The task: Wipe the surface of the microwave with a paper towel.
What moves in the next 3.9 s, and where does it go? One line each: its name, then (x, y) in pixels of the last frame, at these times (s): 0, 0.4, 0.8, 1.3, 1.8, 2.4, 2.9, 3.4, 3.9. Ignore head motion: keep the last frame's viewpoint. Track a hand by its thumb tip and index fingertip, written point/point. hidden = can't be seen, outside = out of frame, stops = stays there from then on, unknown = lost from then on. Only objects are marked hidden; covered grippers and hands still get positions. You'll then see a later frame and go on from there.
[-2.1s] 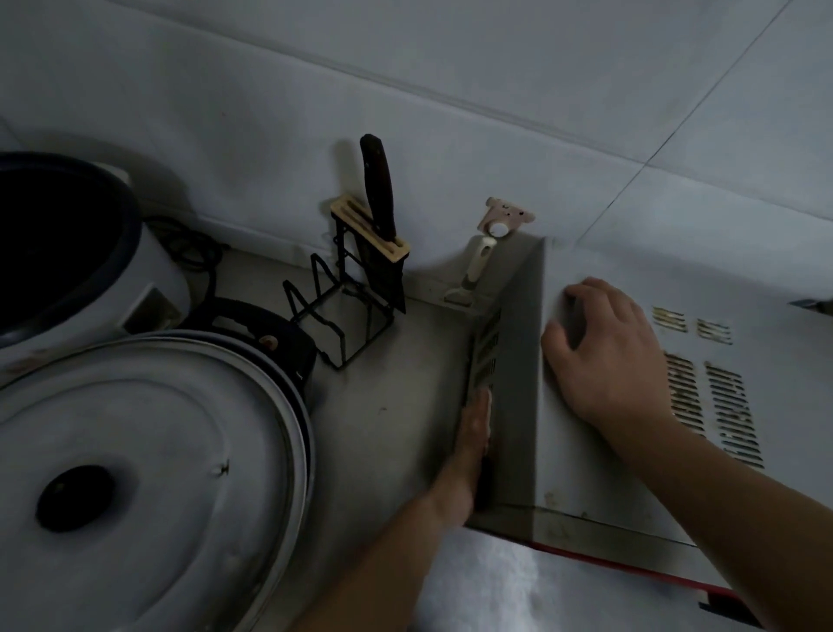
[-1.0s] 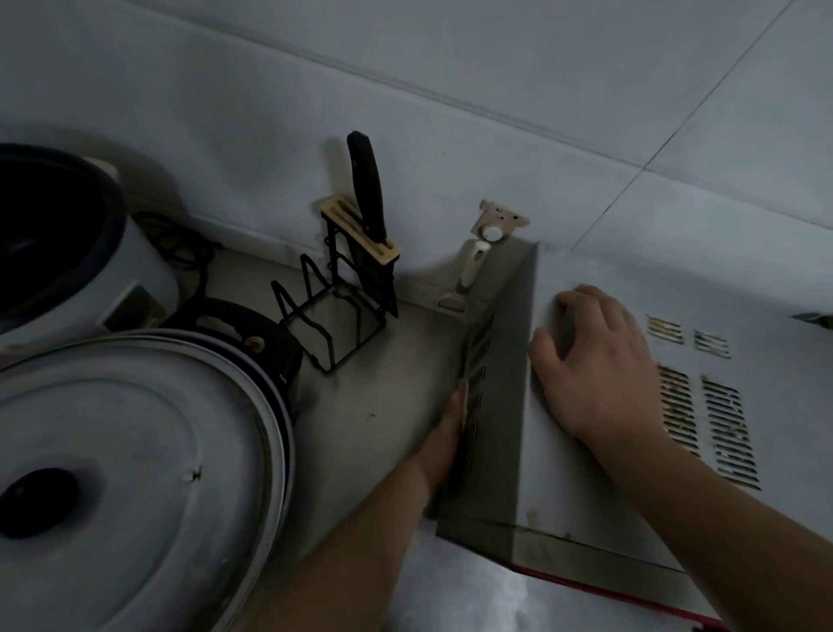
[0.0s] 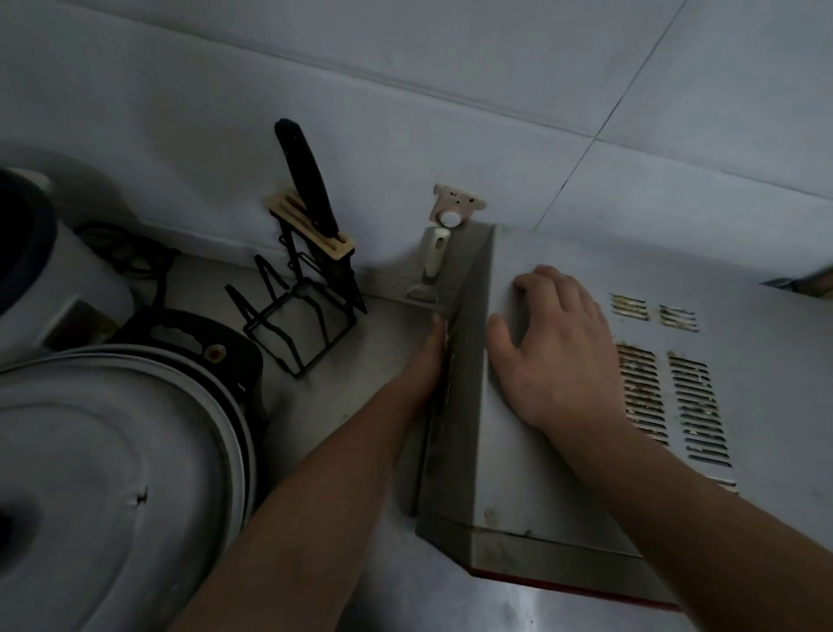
white paper towel: (446, 335) (441, 369) (446, 462) (565, 394) (605, 418) (742, 492) (799, 477) outside outside
left hand: (439, 308)/(474, 328) (443, 346)/(480, 365) (440, 454)/(463, 434) (597, 365)/(535, 302) (756, 582)/(708, 437) (791, 403)/(753, 293) (629, 384)/(598, 304) outside/(801, 477) (823, 580)/(822, 476)
right hand: (497, 314)/(517, 284) (499, 313)/(518, 281) (546, 294)/(539, 276) (720, 384)/(689, 368) outside outside (656, 463)/(698, 406) outside/(817, 613) outside

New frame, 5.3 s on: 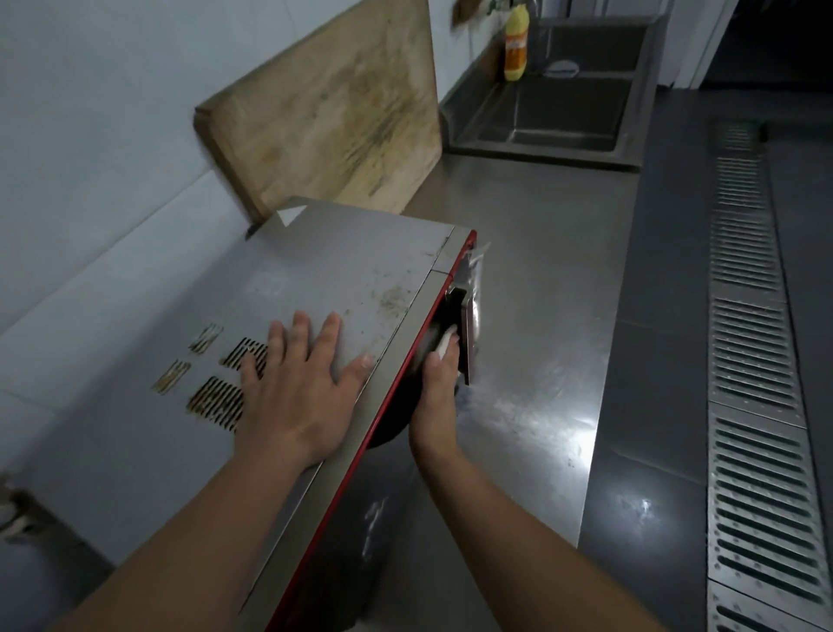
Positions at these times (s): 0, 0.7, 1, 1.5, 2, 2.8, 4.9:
white paper towel: (445, 343) (439, 320) (446, 388) (388, 428) (431, 423) (433, 343) hidden
left hand: (364, 352)/(330, 305) (365, 351)/(327, 306) (364, 352)/(328, 307) (365, 351)/(328, 307) (363, 352)/(329, 308) (344, 352)/(329, 309) (296, 458)/(301, 389)
right hand: (425, 345)/(448, 325) (420, 330)/(451, 311) (426, 388)/(445, 376) (355, 461)/(410, 408) (443, 390)/(427, 400) (408, 338)/(435, 327) unknown

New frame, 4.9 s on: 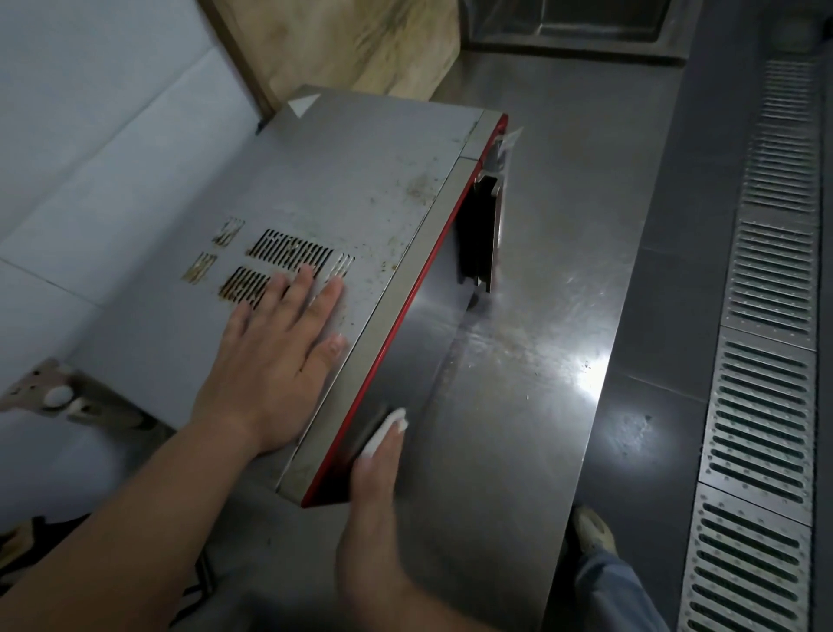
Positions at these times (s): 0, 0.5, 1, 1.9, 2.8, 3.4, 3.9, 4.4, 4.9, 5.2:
white paper towel: hidden (423, 387) (405, 420) (397, 452) (442, 338) (466, 298) (472, 242) (488, 292) (514, 203) (513, 153)
left hand: (333, 330)/(332, 271) (331, 329)/(332, 271) (331, 332)/(332, 270) (331, 333)/(330, 271) (328, 331)/(331, 271) (375, 233)/(374, 211) (434, 172)/(412, 139) (475, 150)/(458, 120) (467, 156)/(455, 117) (459, 153)/(454, 116)

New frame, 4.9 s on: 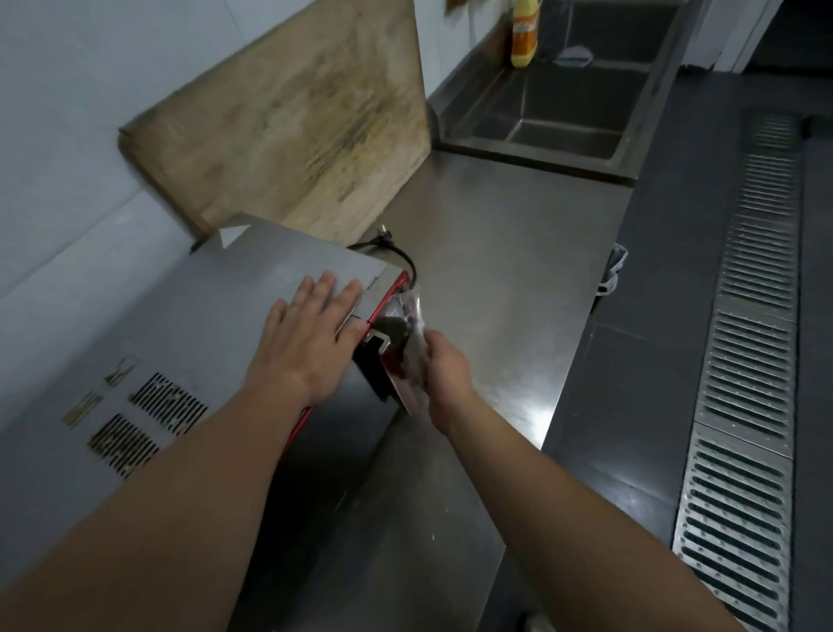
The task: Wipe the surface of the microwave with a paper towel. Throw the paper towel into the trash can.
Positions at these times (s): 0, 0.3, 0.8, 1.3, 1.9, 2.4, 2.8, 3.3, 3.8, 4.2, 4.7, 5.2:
white paper towel: (415, 349) (398, 319) (417, 302) (406, 298) (412, 306) (409, 298) (418, 307) (430, 320) (443, 333) (519, 364) (661, 323) (704, 264)
left hand: (356, 316)/(352, 274) (349, 312)/(352, 273) (348, 311)/(351, 271) (347, 310)/(350, 269) (347, 311)/(350, 270) (346, 310)/(350, 269) (344, 309)/(349, 269) (344, 310)/(347, 272) (347, 311)/(349, 279) (458, 320)/(456, 328) (539, 334)/(527, 328) (593, 267)/(578, 266)
right hand: (424, 331)/(406, 345) (420, 275)/(391, 301) (430, 280)/(383, 307) (424, 240)/(382, 269) (427, 274)/(385, 304) (414, 280)/(390, 299) (408, 297)/(385, 302) (408, 284)/(383, 287) (437, 309)/(438, 315) (509, 344)/(495, 338) (652, 311)/(630, 311) (692, 251)/(675, 254)

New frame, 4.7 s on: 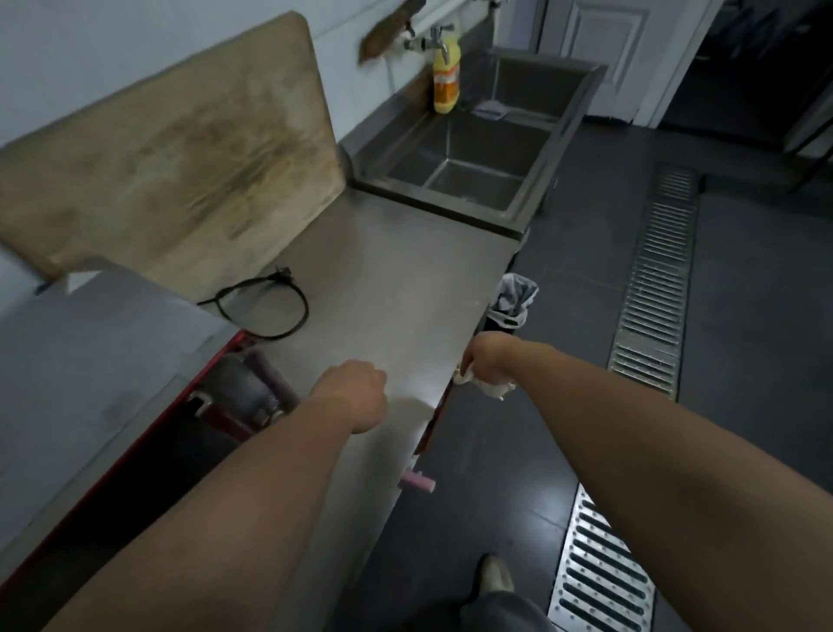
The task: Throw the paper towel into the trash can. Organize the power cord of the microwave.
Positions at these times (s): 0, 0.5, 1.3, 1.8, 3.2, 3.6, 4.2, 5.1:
white paper towel: (485, 383) (540, 327) (538, 208) (512, 161) hidden hidden hidden hidden
left hand: (378, 391)/(376, 382) (444, 326)/(438, 321) (455, 214)/(451, 218) (476, 162)/(468, 176) unknown
right hand: (476, 373)/(465, 370) (528, 315)/(521, 314) (525, 203)/(520, 206) (501, 158)/(494, 161) (381, 263)/(372, 269) unknown

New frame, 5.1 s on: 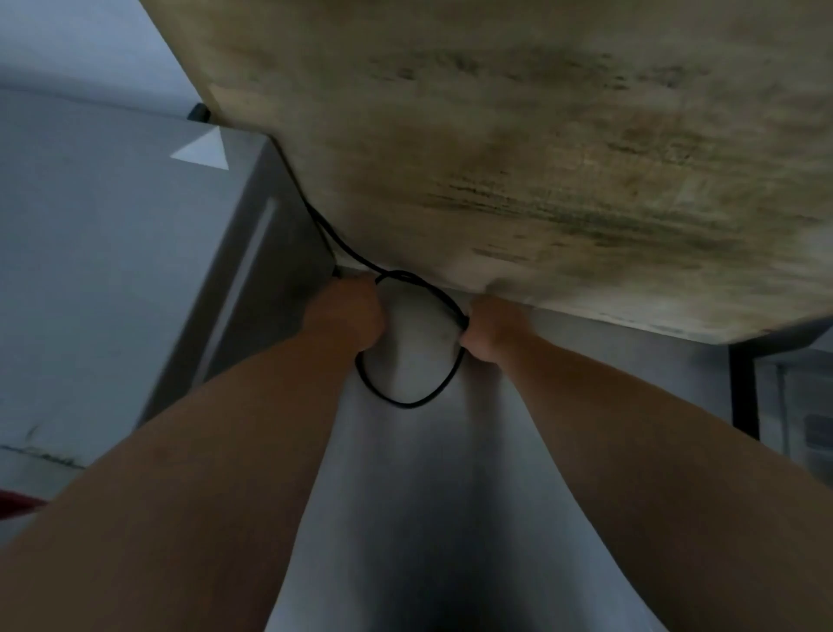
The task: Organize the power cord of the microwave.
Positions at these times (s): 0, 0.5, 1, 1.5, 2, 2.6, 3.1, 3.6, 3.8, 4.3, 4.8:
black microwave power cord: (409, 326) (434, 339) (440, 375) (435, 431) (433, 455) (489, 434) (605, 483) (496, 461) (461, 461) (460, 444) (467, 414)
left hand: (373, 301)/(362, 288) (396, 295)/(382, 297) (419, 318)/(405, 316) (402, 408)/(408, 385) (382, 461)/(409, 486) (509, 429)/(524, 457) (623, 536)/(637, 541) (493, 534)/(478, 473) (424, 515)/(423, 467) (409, 483)/(461, 433) (379, 393)/(381, 389)
right hand: (469, 330)/(475, 321) (494, 353)/(504, 345) (499, 415)/(503, 409) (516, 475)/(530, 425) (483, 466)/(479, 466) (772, 399)/(716, 356) outside (435, 434)/(451, 426) (399, 426)/(424, 443) (370, 359)/(385, 382) (438, 397)/(445, 399)

